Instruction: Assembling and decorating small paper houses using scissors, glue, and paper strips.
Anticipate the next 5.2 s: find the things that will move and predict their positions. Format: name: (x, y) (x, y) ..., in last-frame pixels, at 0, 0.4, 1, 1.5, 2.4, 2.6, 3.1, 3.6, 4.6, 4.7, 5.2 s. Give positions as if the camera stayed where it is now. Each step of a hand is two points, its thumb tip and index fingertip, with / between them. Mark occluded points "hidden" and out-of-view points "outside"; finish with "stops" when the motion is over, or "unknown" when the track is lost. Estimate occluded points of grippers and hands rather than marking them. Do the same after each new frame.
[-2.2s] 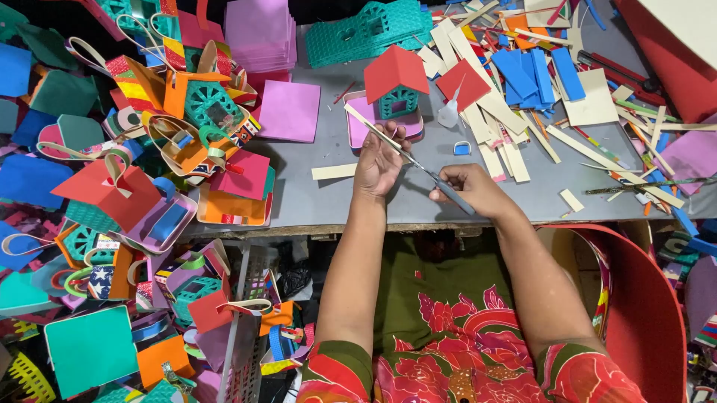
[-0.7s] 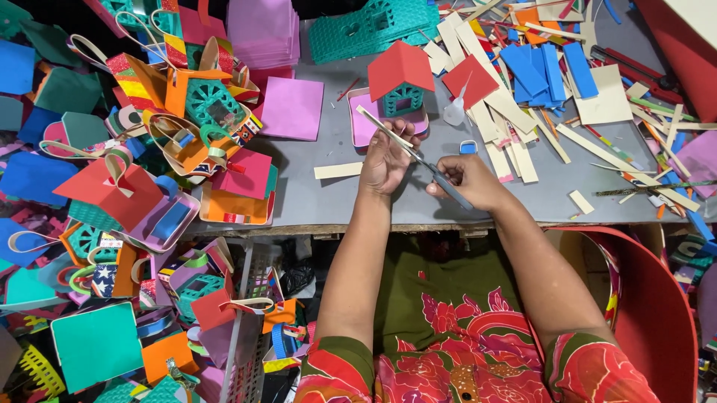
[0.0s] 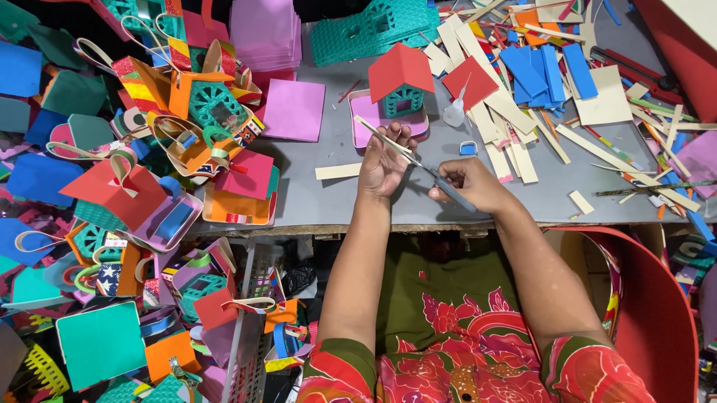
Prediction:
thin cream paper strip: (382, 135) (383, 137) (380, 138) (381, 138) (392, 143) (393, 144) (390, 145) (390, 145) (389, 147) (389, 147) (397, 149)

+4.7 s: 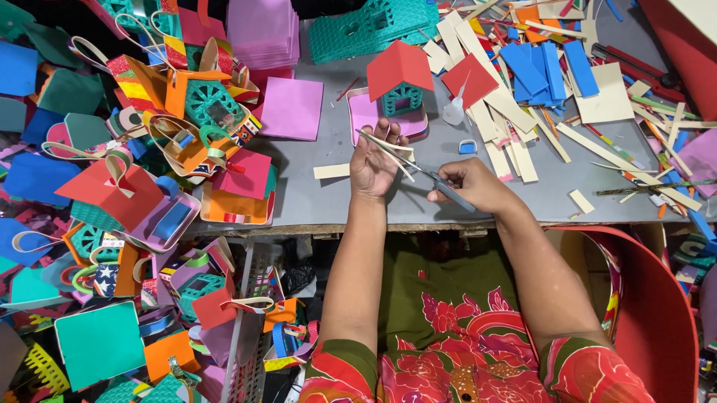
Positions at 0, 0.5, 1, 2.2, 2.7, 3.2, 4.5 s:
grey and red scissors: (430, 177) (432, 175) (431, 176) (435, 177) (571, 150) (589, 121) (600, 121)
thin cream paper strip: (388, 147) (396, 148) (394, 149) (382, 142) (390, 138) (417, 162) (499, 161)
left hand: (362, 136)/(368, 130) (373, 136)/(379, 132) (369, 135)/(374, 129) (356, 128)/(356, 120) (376, 125)/(373, 119) (400, 133)/(416, 104) (412, 137)/(406, 116)
right hand: (428, 197)/(441, 195) (428, 194)/(440, 192) (428, 196)/(440, 194) (434, 198)/(454, 198) (546, 147)/(551, 146) (593, 127)/(600, 137) (471, 157)/(472, 154)

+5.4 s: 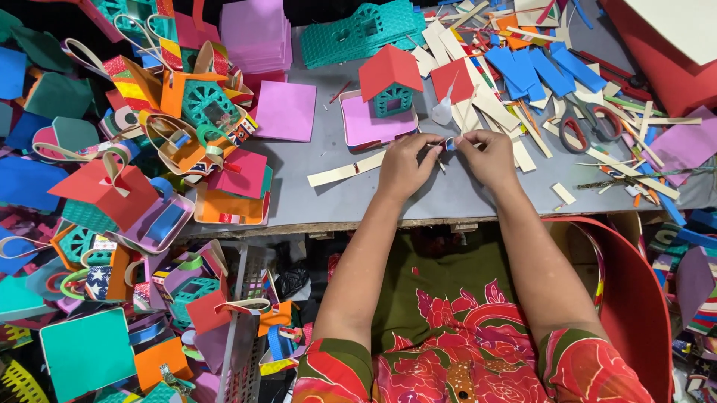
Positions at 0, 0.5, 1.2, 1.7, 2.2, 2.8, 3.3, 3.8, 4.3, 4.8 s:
white glue bottle: (443, 111) (443, 111) (443, 111) (443, 111) (443, 111) (443, 108) (479, 96) (499, 95) (498, 95) (492, 97)
small blue paper loop: (449, 143) (443, 148) (451, 216) (446, 209) (435, 140) (423, 128) (419, 125) stops
thin cream paper strip: (464, 124) (465, 118) (438, 153) stops
left hand: (441, 146)/(443, 139) (430, 142)/(427, 131) (415, 130)/(414, 123) (416, 133)/(416, 125) (432, 146)/(435, 127) (425, 133)/(423, 116) (419, 131)/(414, 108) (414, 132)/(409, 114) stops
right hand: (458, 140)/(457, 141) (456, 139)/(453, 137) (459, 162)/(456, 157) (448, 207)/(448, 203) (438, 138)/(436, 129) (443, 124)/(452, 99) (474, 100)/(476, 82) (496, 96)/(496, 88) (498, 89)/(491, 90) (490, 90)/(485, 92)

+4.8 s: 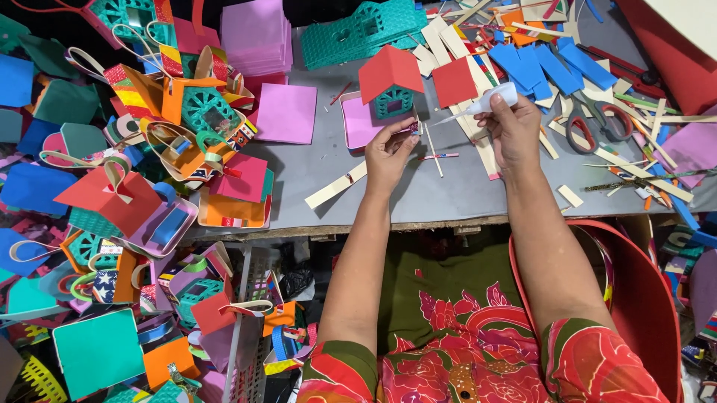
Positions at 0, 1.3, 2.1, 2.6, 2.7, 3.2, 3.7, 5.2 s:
white glue bottle: (494, 98) (494, 99) (496, 99) (498, 98) (497, 98) (495, 99) (505, 97) (442, 112)
right hand: (492, 92)/(488, 93) (491, 93)/(489, 93) (493, 93)/(490, 93) (496, 92)/(492, 93) (495, 93)/(492, 93) (491, 93)/(489, 93) (502, 91)/(499, 89) (435, 157)/(444, 150)

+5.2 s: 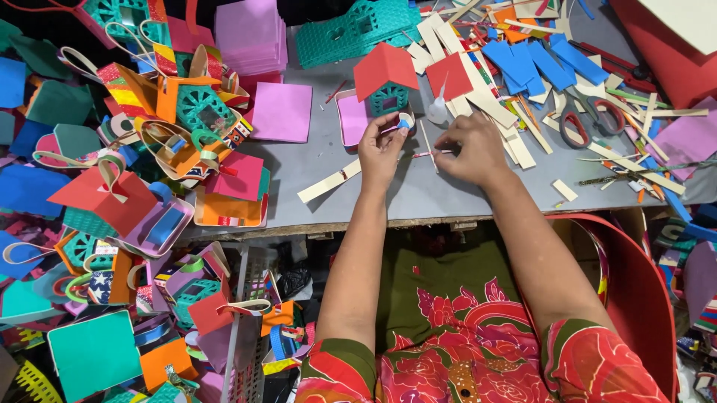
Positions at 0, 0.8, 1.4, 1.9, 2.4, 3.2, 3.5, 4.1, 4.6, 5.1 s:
small blue paper loop: (404, 122) (421, 130) (425, 133) (425, 133) (426, 134) (425, 137) (425, 136) (424, 135) (421, 132) (426, 129)
thin cream paper strip: (429, 153) (462, 116) (459, 119) (458, 119) (461, 121) (456, 122) (455, 121) (443, 119) (439, 101) (442, 105)
left hand: (404, 129)/(396, 113) (422, 139)/(414, 122) (424, 141)/(422, 125) (424, 142)/(422, 124) (426, 143)/(424, 126) (426, 144)/(423, 128) (426, 145)/(423, 128) (425, 142)/(418, 127) (418, 140)/(410, 127) (423, 145)/(418, 133)
right hand: (430, 155)/(439, 147) (441, 118)/(446, 114) (436, 124)/(446, 121) (436, 127)/(445, 123) (435, 129)/(448, 122) (429, 134)/(443, 121) (429, 135)/(442, 117) (434, 134)/(444, 112) (420, 143)/(433, 132) (421, 138)/(424, 135)

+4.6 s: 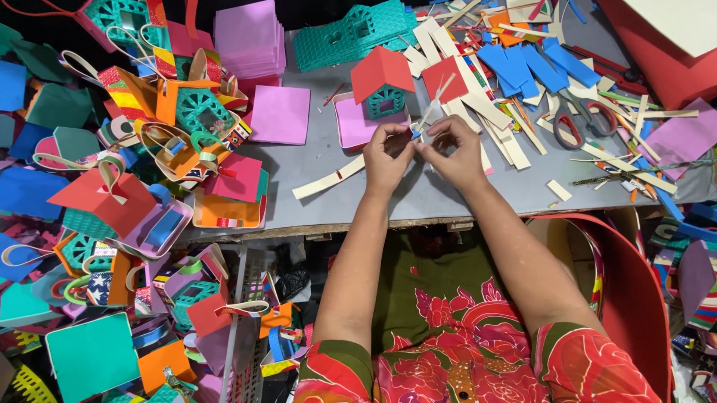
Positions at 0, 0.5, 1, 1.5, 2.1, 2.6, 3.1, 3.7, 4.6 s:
small blue paper loop: (418, 133) (422, 131) (417, 136) (417, 148) (416, 166) (416, 168) (412, 156) (410, 137) (410, 133)
long wide cream paper strip: (338, 175) (338, 175) (352, 167) (355, 141) (375, 127) (370, 130) (389, 129) (404, 128) (405, 123)
thin cream paper strip: (435, 103) (437, 107) (423, 120) (420, 131) (420, 133) (424, 131) hidden hidden hidden
left hand: (415, 141)/(407, 128) (419, 146)/(415, 134) (346, 180)/(338, 169) (366, 129)/(357, 126) (366, 123)/(373, 105) (359, 126)/(365, 106) (380, 124)/(389, 108) (400, 131)/(410, 112) (405, 132)/(401, 123)
right hand: (417, 144)/(429, 134) (418, 139)/(421, 136) (420, 142)/(419, 141) (420, 148)/(420, 150) (421, 161)/(418, 162) (422, 164)/(418, 164) (418, 157)/(415, 155) (416, 143)/(417, 139) (416, 139)/(418, 136)

